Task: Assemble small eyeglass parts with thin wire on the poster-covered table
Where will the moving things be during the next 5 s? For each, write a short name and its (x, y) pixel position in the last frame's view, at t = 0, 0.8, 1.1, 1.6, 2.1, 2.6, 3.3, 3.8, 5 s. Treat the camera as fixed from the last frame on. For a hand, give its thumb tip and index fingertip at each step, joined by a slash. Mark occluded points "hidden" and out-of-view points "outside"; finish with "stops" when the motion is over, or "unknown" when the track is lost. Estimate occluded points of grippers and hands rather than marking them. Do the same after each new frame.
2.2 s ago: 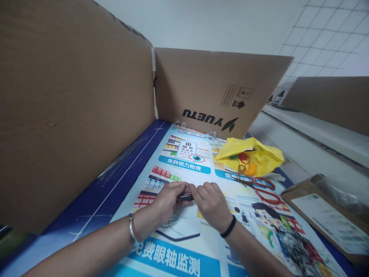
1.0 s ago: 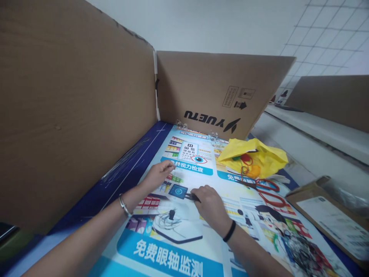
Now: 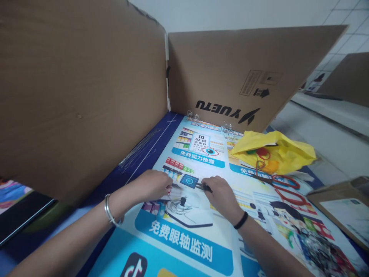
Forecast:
small black pliers: (204, 187) (203, 185) (202, 186) (203, 188) (219, 181) (220, 178) (217, 180) (210, 185) (209, 185)
thin wire piece: (184, 187) (182, 186) (180, 189) (184, 187) (206, 184) (206, 185) (206, 186) (205, 184) (203, 185)
left hand: (167, 189)/(166, 193) (163, 194)/(162, 194) (158, 200)/(158, 199) (167, 191)/(166, 193) (203, 177)/(205, 179) (204, 181)/(207, 186) (203, 176)/(200, 178) (199, 175)/(197, 176) (200, 176)/(197, 176)
right hand: (207, 189)/(202, 185) (207, 190)/(202, 186) (207, 190)/(203, 186) (203, 190)/(202, 190) (209, 183)/(209, 187) (208, 180)/(208, 184) (212, 179)/(211, 181) (215, 180)/(214, 179) (215, 181)/(214, 178)

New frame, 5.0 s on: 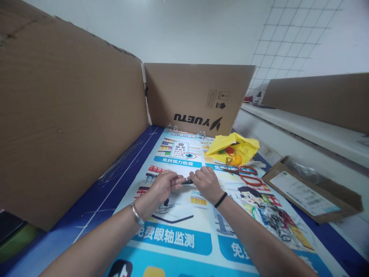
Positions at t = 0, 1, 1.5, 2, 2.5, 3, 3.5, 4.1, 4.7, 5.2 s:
thin wire piece: (183, 182) (183, 179) (182, 180) (180, 182) (180, 182) (180, 182) (182, 181) (179, 181) (169, 180) (167, 180)
left hand: (179, 174)/(176, 174) (182, 172)/(178, 174) (180, 174)/(179, 175) (181, 176)/(178, 177) (182, 177)/(177, 178) (181, 177)/(177, 178) (183, 173)/(179, 177) (182, 175)/(179, 177) (158, 179)/(158, 179) (154, 176)/(155, 178)
right hand: (192, 177)/(191, 175) (195, 183)/(195, 184) (191, 178)/(188, 175) (189, 179)/(186, 175) (188, 180)/(185, 175) (189, 180)/(185, 176) (191, 182)/(190, 183) (190, 187)/(188, 186) (189, 189)/(185, 186) (188, 189)/(184, 185)

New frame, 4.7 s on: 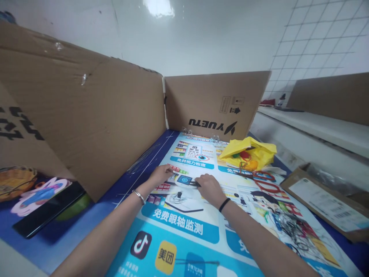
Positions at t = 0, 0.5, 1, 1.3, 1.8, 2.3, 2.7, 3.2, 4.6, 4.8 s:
small black pliers: (195, 183) (195, 184) (195, 183) (195, 183) (196, 184) (195, 184) (185, 192) hidden (199, 172) (198, 173)
thin wire piece: (182, 176) (181, 177) (180, 186) (180, 186) (181, 185) (180, 185) (178, 188) (182, 187) (192, 179) (190, 180)
left hand: (173, 174)/(173, 175) (170, 172)/(171, 173) (163, 193)/(165, 194) (163, 193)/(165, 193) (163, 192)/(165, 194) (162, 193)/(163, 196) (163, 192)/(166, 194) (169, 186)/(172, 191) (194, 169)/(195, 172) (194, 170)/(194, 173)
right hand: (200, 186)/(197, 184) (199, 186)/(196, 183) (200, 186)/(196, 183) (200, 186)/(196, 183) (200, 186)/(196, 184) (202, 187)/(196, 183) (193, 188)/(191, 187) (195, 196)/(196, 199) (192, 176)/(194, 179) (191, 176)/(193, 181)

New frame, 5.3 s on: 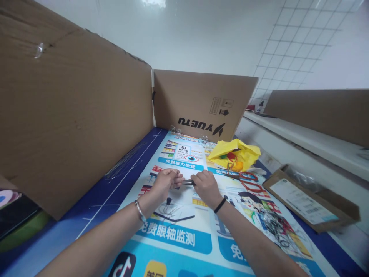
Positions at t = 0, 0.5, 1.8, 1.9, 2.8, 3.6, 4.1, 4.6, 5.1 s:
small black pliers: (190, 182) (188, 184) (190, 185) (189, 184) (183, 188) stops
left hand: (178, 170)/(180, 173) (181, 174)/(181, 175) (183, 171)/(183, 174) (182, 170)/(182, 173) (184, 179)/(182, 182) (185, 180)/(183, 182) (185, 179)/(182, 182) (184, 175)/(185, 178) (183, 175)/(184, 178)
right hand: (194, 180)/(192, 181) (193, 179)/(192, 179) (192, 186)/(192, 188) (193, 186)/(192, 186) (190, 183)/(186, 178) (189, 184)/(186, 179) (189, 183)/(186, 179) (191, 186)/(190, 187) (191, 189)/(190, 190)

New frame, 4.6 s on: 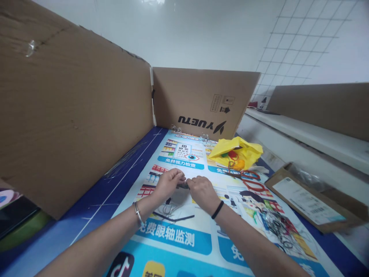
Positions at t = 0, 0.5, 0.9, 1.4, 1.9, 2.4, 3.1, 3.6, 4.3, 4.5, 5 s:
small black pliers: (184, 185) (185, 187) (187, 182) (187, 183) (186, 186) (187, 183) (188, 183) (188, 184) (190, 184) (193, 183) (185, 192)
thin wire piece: (180, 185) (181, 185) (180, 182) (181, 182) (181, 183) (175, 176) (175, 178) (178, 186) (180, 192) (180, 194) (175, 199)
left hand: (184, 174)/(184, 177) (182, 174)/(184, 177) (180, 169)/(179, 174) (180, 171)/(180, 175) (181, 173)/(180, 176) (166, 167)/(166, 171) (165, 176)/(165, 179) (165, 201)/(165, 204) (175, 198)/(176, 203) (177, 198)/(178, 198) (177, 199)/(177, 192)
right hand: (191, 185)/(190, 186) (191, 188)/(190, 189) (195, 183)/(190, 181) (193, 184)/(191, 183) (191, 186)/(189, 186) (193, 186)/(190, 185) (192, 186)/(189, 185) (192, 186)/(189, 185) (191, 185)/(188, 184) (186, 184)/(185, 186) (180, 199)/(180, 201)

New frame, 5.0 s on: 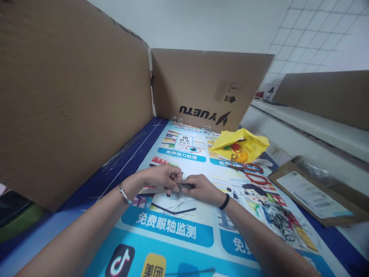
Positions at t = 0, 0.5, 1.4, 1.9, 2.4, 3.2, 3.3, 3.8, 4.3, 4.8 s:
small black pliers: (187, 185) (192, 195) (200, 166) (192, 174) (194, 176) (188, 180) (188, 180) (188, 180) (188, 178) (190, 177)
thin wire piece: (177, 192) (178, 195) (180, 185) (178, 188) (177, 188) (177, 191) (177, 191) (177, 191) (178, 189) (179, 187)
left hand: (179, 193)/(179, 186) (179, 193)/(180, 185) (187, 162)/(192, 164) (189, 169)/(191, 169) (179, 163)/(181, 166) (184, 169)/(184, 171) (185, 169)/(184, 170) (184, 170)/(184, 171) (183, 165)/(184, 169) (184, 165)/(185, 169)
right hand: (182, 193)/(182, 194) (192, 205)/(191, 204) (191, 169)/(193, 173) (188, 177)/(191, 183) (196, 173)/(192, 173) (195, 173)/(193, 172) (195, 173)/(193, 172) (195, 174)/(193, 172) (195, 175)/(193, 174) (194, 180)/(193, 181)

